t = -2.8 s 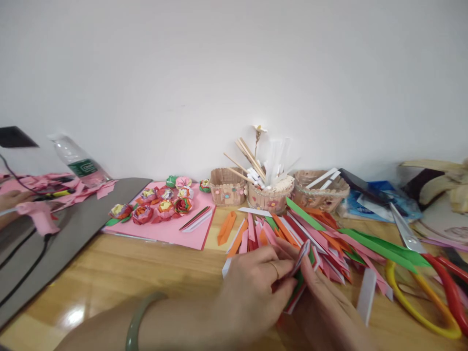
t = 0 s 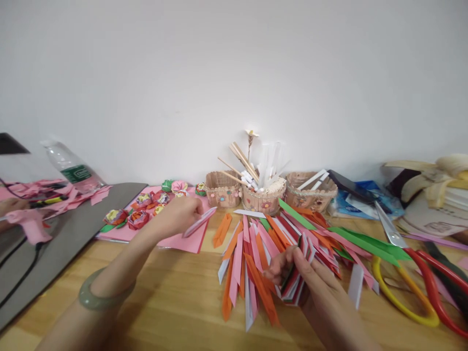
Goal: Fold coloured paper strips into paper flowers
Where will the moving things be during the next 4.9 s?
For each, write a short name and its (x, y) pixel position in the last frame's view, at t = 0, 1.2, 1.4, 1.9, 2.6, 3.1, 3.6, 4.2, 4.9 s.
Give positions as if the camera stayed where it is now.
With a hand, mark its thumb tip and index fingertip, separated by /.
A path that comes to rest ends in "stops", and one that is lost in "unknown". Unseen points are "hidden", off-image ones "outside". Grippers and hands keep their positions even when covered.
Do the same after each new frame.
bundle of folded green, red and white paper strips: (298, 271) (293, 273) (292, 270) (295, 271) (297, 270) (303, 262) (300, 270) (296, 281) (302, 285)
small stack of folded white, pink and red strips: (200, 221) (276, 265) (274, 263) (272, 257) (269, 247) (263, 241) (253, 245) (273, 263) (272, 265)
folded green paper strip: hidden hidden hidden (285, 269) (269, 317) stops
left hand: (197, 215)/(200, 221) (274, 261)/(275, 265) (274, 258)/(270, 261) (282, 253)/(266, 253) (273, 243)/(262, 244) (268, 233)/(257, 237) (265, 238)/(250, 242) (281, 266)/(267, 264) (278, 273)/(266, 262)
right hand: (291, 247)/(282, 265) (287, 256)/(268, 249) (287, 256)/(270, 252) (293, 252)/(272, 243) (292, 246)/(276, 240) (293, 245)/(277, 240) unknown

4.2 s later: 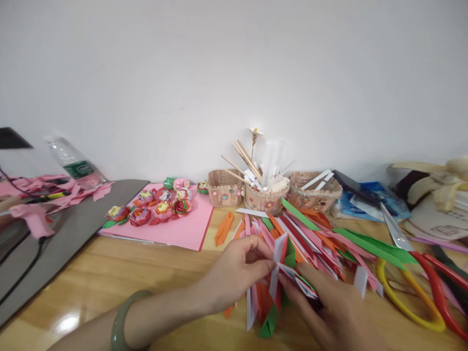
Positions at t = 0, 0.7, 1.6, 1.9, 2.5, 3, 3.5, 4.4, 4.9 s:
bundle of folded green, red and white paper strips: (300, 282) (306, 286) (302, 303) (298, 315) (299, 314) (315, 271) (326, 262) (311, 274) (307, 275)
small stack of folded white, pink and red strips: (278, 263) (277, 265) (270, 252) (270, 258) (257, 249) (265, 250) (278, 283) (264, 257) (261, 251)
folded green paper strip: (271, 319) (271, 319) (271, 319) (271, 319) (271, 319) (271, 319) (271, 319) (279, 274) (282, 271)
left hand: (285, 266)/(270, 264) (282, 274)/(269, 262) (276, 267)/(280, 271) (267, 250)/(267, 271) (274, 240)/(292, 268) (263, 259)/(266, 276) (270, 292)/(268, 307) (301, 279)/(290, 277) (303, 272)/(293, 271)
right hand: (282, 281)/(285, 293) (287, 283)/(285, 302) (301, 292)/(284, 282) (307, 296)/(281, 276) (294, 299)/(268, 264) (300, 241)/(306, 285) (302, 248)/(305, 253) (276, 268)/(290, 271) (297, 245)/(284, 249)

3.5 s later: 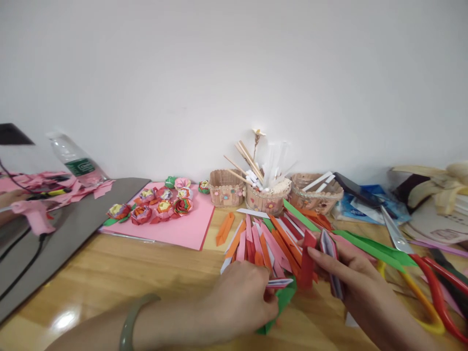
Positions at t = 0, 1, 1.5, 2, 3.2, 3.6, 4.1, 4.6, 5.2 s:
bundle of folded green, red and white paper strips: (328, 263) (312, 275) (308, 276) (300, 291) (289, 274) (287, 269) (282, 264) (284, 274) (279, 269)
small stack of folded white, pink and red strips: (279, 284) (266, 257) (263, 252) (269, 263) hidden hidden hidden hidden hidden
folded green paper strip: (279, 305) (281, 275) (283, 271) (292, 288) hidden hidden hidden hidden hidden
left hand: (271, 293)/(269, 307) (303, 280)/(292, 278) (305, 273)/(294, 272) (316, 300)/(282, 279) (286, 263)/(281, 247) (304, 270)/(297, 250) (298, 268)/(297, 255) (307, 274)/(301, 263) (292, 263)/(292, 252)
right hand: (304, 249)/(307, 254) (278, 269)/(291, 272) (298, 246)/(285, 250) (296, 273)/(276, 258) (284, 278)/(274, 242) (293, 270)/(279, 233) (285, 251)/(286, 253) (289, 249)/(292, 256) (271, 307)/(288, 226)

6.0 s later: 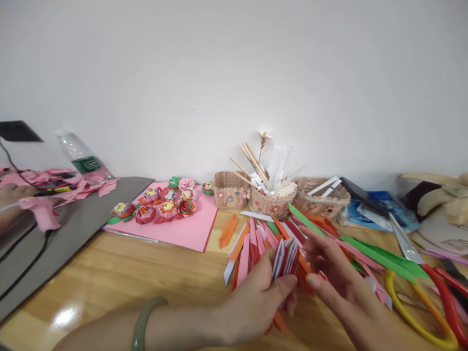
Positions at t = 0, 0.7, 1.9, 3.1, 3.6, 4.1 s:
bundle of folded green, red and white paper strips: (286, 273) (294, 272) (302, 291) (285, 296) stops
right hand: (299, 272)/(293, 233) (298, 261)/(294, 269) (315, 296)/(282, 250) (284, 286)/(272, 242) (297, 336)/(287, 242) unknown

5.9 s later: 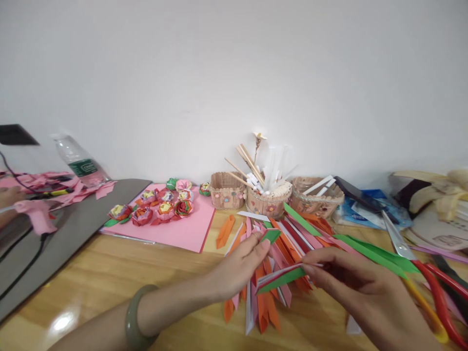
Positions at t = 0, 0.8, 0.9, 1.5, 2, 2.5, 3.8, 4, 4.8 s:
bundle of folded green, red and white paper strips: (275, 261) (278, 267) (277, 270) (282, 281) (278, 294) (278, 286) (279, 282) (278, 286) (299, 290)
right hand: (299, 268)/(295, 268) (297, 272)/(288, 261) (297, 275)/(290, 274) (298, 273)/(289, 258) (297, 271)/(286, 250) (290, 270)/(275, 246) (295, 266)/(289, 253) (292, 263)/(287, 253) (291, 291)/(282, 290)

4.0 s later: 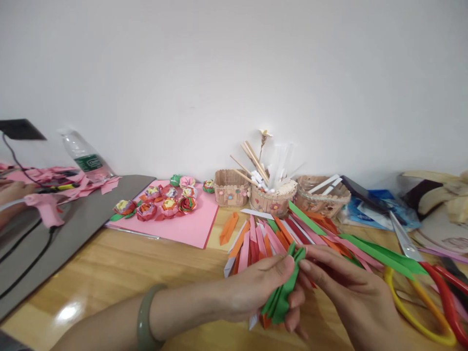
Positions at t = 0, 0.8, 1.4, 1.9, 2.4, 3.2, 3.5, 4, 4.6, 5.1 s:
bundle of folded green, red and white paper strips: (284, 284) (306, 288) (326, 278) (357, 283) (311, 230) (281, 201) (285, 204) (293, 208) (305, 219) (304, 226)
left hand: (293, 253)/(301, 284) (315, 281)/(296, 316) (319, 285)/(307, 290) (367, 291)/(336, 306) (319, 234)/(301, 256) (285, 204)/(283, 222) (291, 208)/(289, 222) (299, 213)/(290, 230) (308, 224)/(300, 240) (311, 217)/(305, 229)
right hand: (298, 261)/(293, 251) (298, 288)/(288, 288) (331, 277)/(323, 286) (359, 282)/(346, 287) (363, 213)/(349, 219) (345, 193)/(338, 201) (367, 182)/(360, 190) (325, 220)/(320, 224) (306, 223)/(293, 220) (310, 218)/(298, 224)

